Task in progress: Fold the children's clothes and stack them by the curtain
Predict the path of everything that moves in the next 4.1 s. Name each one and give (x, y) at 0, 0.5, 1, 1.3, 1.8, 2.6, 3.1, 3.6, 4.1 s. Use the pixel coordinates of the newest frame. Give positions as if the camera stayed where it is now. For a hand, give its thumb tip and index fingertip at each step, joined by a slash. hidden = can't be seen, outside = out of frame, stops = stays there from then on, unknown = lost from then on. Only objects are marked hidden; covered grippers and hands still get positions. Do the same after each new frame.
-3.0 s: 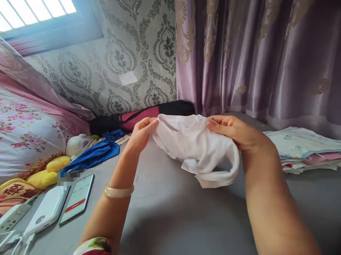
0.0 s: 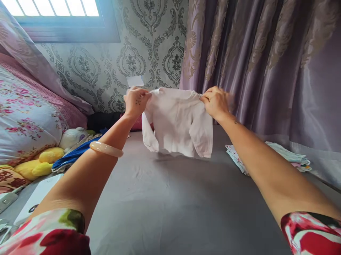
white long-sleeved child's shirt: (176, 122) (180, 120) (178, 141) (176, 174) (175, 177) (170, 167) (169, 166) (176, 162) (175, 162)
left hand: (148, 93)/(148, 94) (144, 93)/(145, 93) (129, 88)/(130, 86) (151, 135)/(151, 138) (152, 147)/(154, 145) (157, 140)/(156, 140) (157, 139)/(155, 139) (184, 143)/(187, 143) (187, 145)/(188, 142)
right hand: (201, 93)/(202, 98) (207, 87)/(203, 89) (214, 89)/(212, 93) (195, 131)/(194, 134) (189, 144)/(189, 146) (176, 139)/(176, 138) (178, 136)/(178, 137) (199, 155)/(205, 154) (209, 143)/(211, 143)

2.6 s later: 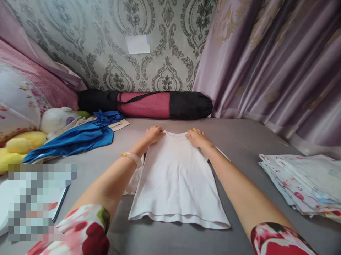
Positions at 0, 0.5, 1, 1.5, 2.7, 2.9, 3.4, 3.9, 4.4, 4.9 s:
white long-sleeved child's shirt: (177, 176) (176, 173) (188, 174) (187, 174) (186, 172) stops
left hand: (163, 133)/(162, 133) (164, 132)/(160, 131) (199, 143)/(201, 143) (202, 145)/(203, 141) (207, 146)/(203, 140) (207, 146)/(203, 139) (203, 148)/(203, 139) (207, 146)/(203, 139) (207, 145)/(203, 139) (173, 142)/(172, 140)
right hand: (187, 134)/(187, 133) (191, 132)/(190, 132) (220, 164)/(228, 163) (235, 147)/(237, 146) (258, 151)/(250, 148) (256, 154)/(249, 150) (204, 146)/(203, 140) (220, 148)/(222, 144) (220, 146)/(222, 139) (210, 150)/(208, 143)

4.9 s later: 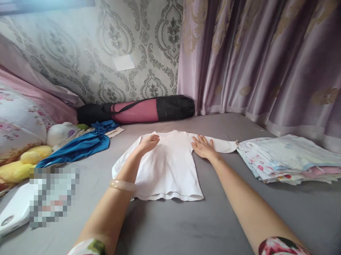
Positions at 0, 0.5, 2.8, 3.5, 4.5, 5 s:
white long-sleeved child's shirt: (169, 163) (161, 164) (161, 159) (166, 160) stops
left hand: (159, 139)/(160, 139) (131, 151)/(129, 153) (107, 140)/(110, 145) (98, 147)/(95, 144) (96, 147)/(90, 145) (97, 149)/(89, 144)
right hand: (193, 143)/(193, 138) (182, 138)/(182, 133) (128, 139)/(125, 139) (133, 142)/(141, 136) (117, 147)/(126, 140) (118, 141)/(123, 136)

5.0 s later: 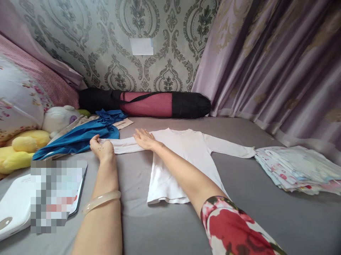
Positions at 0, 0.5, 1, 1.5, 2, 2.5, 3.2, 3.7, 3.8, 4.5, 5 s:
left hand: (108, 141)/(98, 134) (130, 135)/(132, 133) (150, 144)/(146, 151) (163, 164)/(155, 168) (167, 180)/(154, 180) (161, 184)/(151, 163) (152, 187)/(153, 179) (155, 161)/(154, 164) (157, 160)/(155, 163) (155, 147)/(151, 148) (151, 149)/(144, 140)
right hand: (134, 135)/(137, 130) (184, 133)/(188, 128) (202, 138)/(201, 133) (217, 180)/(226, 190) (221, 188)/(228, 194) (222, 195)/(218, 186) (225, 199)/(226, 197) (192, 163)/(187, 163) (180, 161)/(174, 156) (159, 166)/(158, 154) (150, 182)/(145, 169)

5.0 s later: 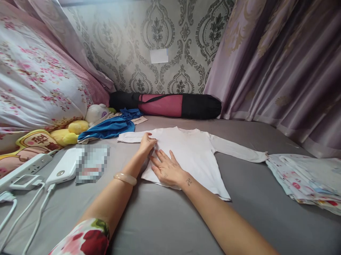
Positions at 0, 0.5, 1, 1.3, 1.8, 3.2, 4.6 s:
left hand: (158, 142)/(153, 134) (161, 138)/(159, 136) (181, 159)/(181, 161) (200, 157)/(200, 158) (217, 163)/(212, 153) (206, 153)/(206, 150) (217, 150)/(212, 138)
right hand: (152, 166)/(150, 157) (147, 188)/(140, 181) (222, 151)/(219, 149) (219, 153)/(216, 151) (220, 150)/(217, 149) (234, 151)/(228, 147) (245, 127)/(246, 126)

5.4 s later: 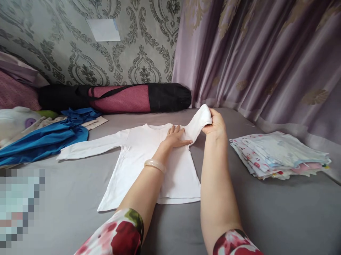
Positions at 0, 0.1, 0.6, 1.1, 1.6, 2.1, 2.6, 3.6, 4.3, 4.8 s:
left hand: (192, 143)/(184, 130) (193, 142)/(184, 129) (191, 145)/(185, 129) (154, 128)/(154, 131) (154, 130)/(147, 124) (151, 132)/(147, 115) (149, 136)/(149, 123) (144, 136)/(148, 130) (142, 134)/(146, 130) (146, 135)/(149, 132)
right hand: (203, 105)/(204, 109) (201, 104)/(201, 108) (187, 107)/(189, 109) (164, 120)/(162, 118) (160, 126)/(159, 130) (171, 129)/(169, 126) (156, 135)/(163, 129) (172, 132)/(181, 128) (172, 132)/(181, 127) (172, 124)/(176, 119)

